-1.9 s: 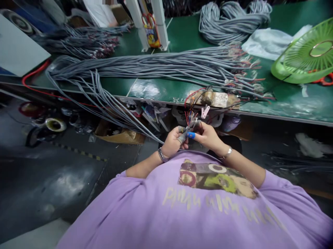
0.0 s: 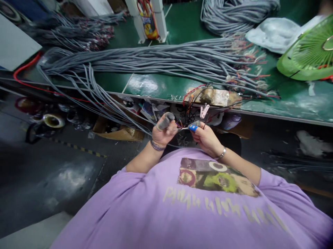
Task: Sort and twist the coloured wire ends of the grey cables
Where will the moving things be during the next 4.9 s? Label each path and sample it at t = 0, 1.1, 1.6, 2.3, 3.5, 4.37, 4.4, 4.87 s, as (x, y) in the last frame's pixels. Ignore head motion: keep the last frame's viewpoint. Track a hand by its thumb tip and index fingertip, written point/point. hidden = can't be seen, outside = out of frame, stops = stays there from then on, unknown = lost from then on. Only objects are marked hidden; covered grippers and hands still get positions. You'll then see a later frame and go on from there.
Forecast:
grey cable with coloured wire ends: (171, 124) (177, 126) (177, 123) (181, 129) stops
thin black sleeve tubing: (205, 124) (211, 119) (211, 118) (201, 116) (208, 117) stops
left hand: (168, 113)/(172, 119) (179, 127)/(180, 115) (177, 125)/(180, 128) (183, 131)/(182, 134) (179, 130)/(180, 135) (180, 130)/(182, 136) stops
right hand: (188, 127)/(195, 130) (199, 125)/(205, 130) (199, 124)/(206, 130) (182, 126)/(187, 123) (198, 124)/(204, 130) stops

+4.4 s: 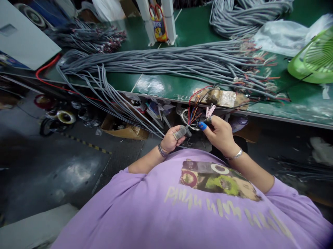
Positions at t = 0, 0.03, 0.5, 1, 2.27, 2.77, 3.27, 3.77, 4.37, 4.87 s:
grey cable with coloured wire ends: (187, 128) (187, 128) (188, 128) (189, 128) (187, 127) (190, 132) (192, 120) (198, 119) (203, 122) (199, 130)
thin black sleeve tubing: (213, 117) (213, 117) (214, 116) (215, 116) hidden (216, 125) (235, 111) hidden hidden hidden
left hand: (186, 128)/(187, 134) (186, 128)/(187, 134) (187, 128)/(188, 135) (189, 129)/(189, 135) (189, 129)/(188, 133) (187, 131)/(190, 138) (195, 123)/(194, 121) (202, 119)/(201, 119) (206, 124)/(204, 123) (201, 132)/(200, 132)

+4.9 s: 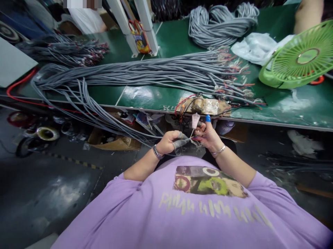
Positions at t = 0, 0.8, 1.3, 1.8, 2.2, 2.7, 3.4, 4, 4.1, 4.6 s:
grey cable with coloured wire ends: (186, 140) (187, 136) (189, 137) (178, 143) (180, 140) (174, 145) (179, 153) (181, 147) (182, 147) (182, 143)
left hand: (188, 143)/(188, 142) (188, 137)/(189, 135) (189, 139)/(190, 138) (178, 146)/(178, 140) (178, 140)/(179, 144) (173, 145)/(173, 146) (178, 157)/(178, 157) (181, 148)/(179, 148) (181, 148)/(180, 147) (183, 145)/(181, 143)
right hand: (207, 113)/(195, 124) (197, 111)/(192, 122) (198, 111)/(192, 121) (203, 122)/(203, 129) (202, 133)/(201, 131) (182, 149)/(180, 129) (183, 140)/(185, 139) (195, 142)/(199, 146) (193, 147)/(196, 149) (184, 147)/(188, 146)

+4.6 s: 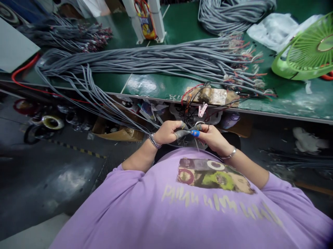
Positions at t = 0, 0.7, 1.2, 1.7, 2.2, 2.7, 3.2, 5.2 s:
grey cable with coloured wire ends: (187, 131) (189, 121) (194, 119) (195, 122) (190, 138) (194, 130) (193, 128) hidden
left hand: (188, 134)/(186, 132) (191, 122)/(189, 121) (197, 120)/(192, 120) (199, 123)/(193, 124) (192, 141)/(188, 140) (197, 131)/(193, 131) (198, 129)/(192, 130) (186, 81)/(182, 81)
right hand: (190, 135)/(194, 135) (211, 101)/(206, 115) (206, 97)/(202, 112) (209, 98)/(202, 113) (211, 104)/(202, 117) (204, 101)/(201, 111) (207, 99)/(200, 112) (199, 135)/(197, 136)

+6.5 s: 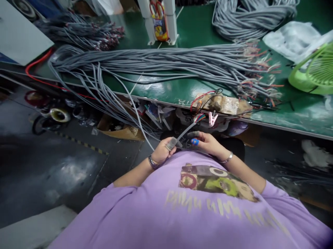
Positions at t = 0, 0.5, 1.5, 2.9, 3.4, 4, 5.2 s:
grey cable with coloured wire ends: (180, 137) (191, 134) (181, 129) (201, 128) (204, 127) (203, 130) (204, 130)
left hand: (177, 140)/(178, 147) (194, 137)/(189, 138) (182, 127)/(182, 136) (207, 131)/(204, 130) (212, 129)/(206, 129) (212, 134)/(206, 133) (212, 134)/(206, 131)
right hand: (191, 141)/(189, 139) (193, 137)/(196, 135) (191, 137)/(198, 143) (220, 113)/(214, 126) (218, 107)/(209, 121) (223, 109)/(209, 121) (217, 107)/(206, 119)

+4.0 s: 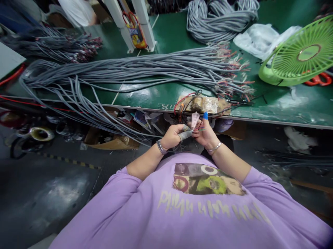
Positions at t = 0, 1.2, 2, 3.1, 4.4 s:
grey cable with coloured wire ends: (188, 132) (190, 132) (181, 144) hidden hidden
grey cable with coloured wire ends: hidden hidden hidden (148, 49) (174, 150)
left hand: (195, 136)/(191, 135) (196, 135)/(191, 133) (184, 145)/(184, 142) (158, 54)/(155, 62) (175, 153)/(170, 158)
right hand: (204, 110)/(193, 123) (198, 109)/(191, 120) (203, 113)/(198, 124) (188, 133)/(188, 136) (181, 142)/(180, 136)

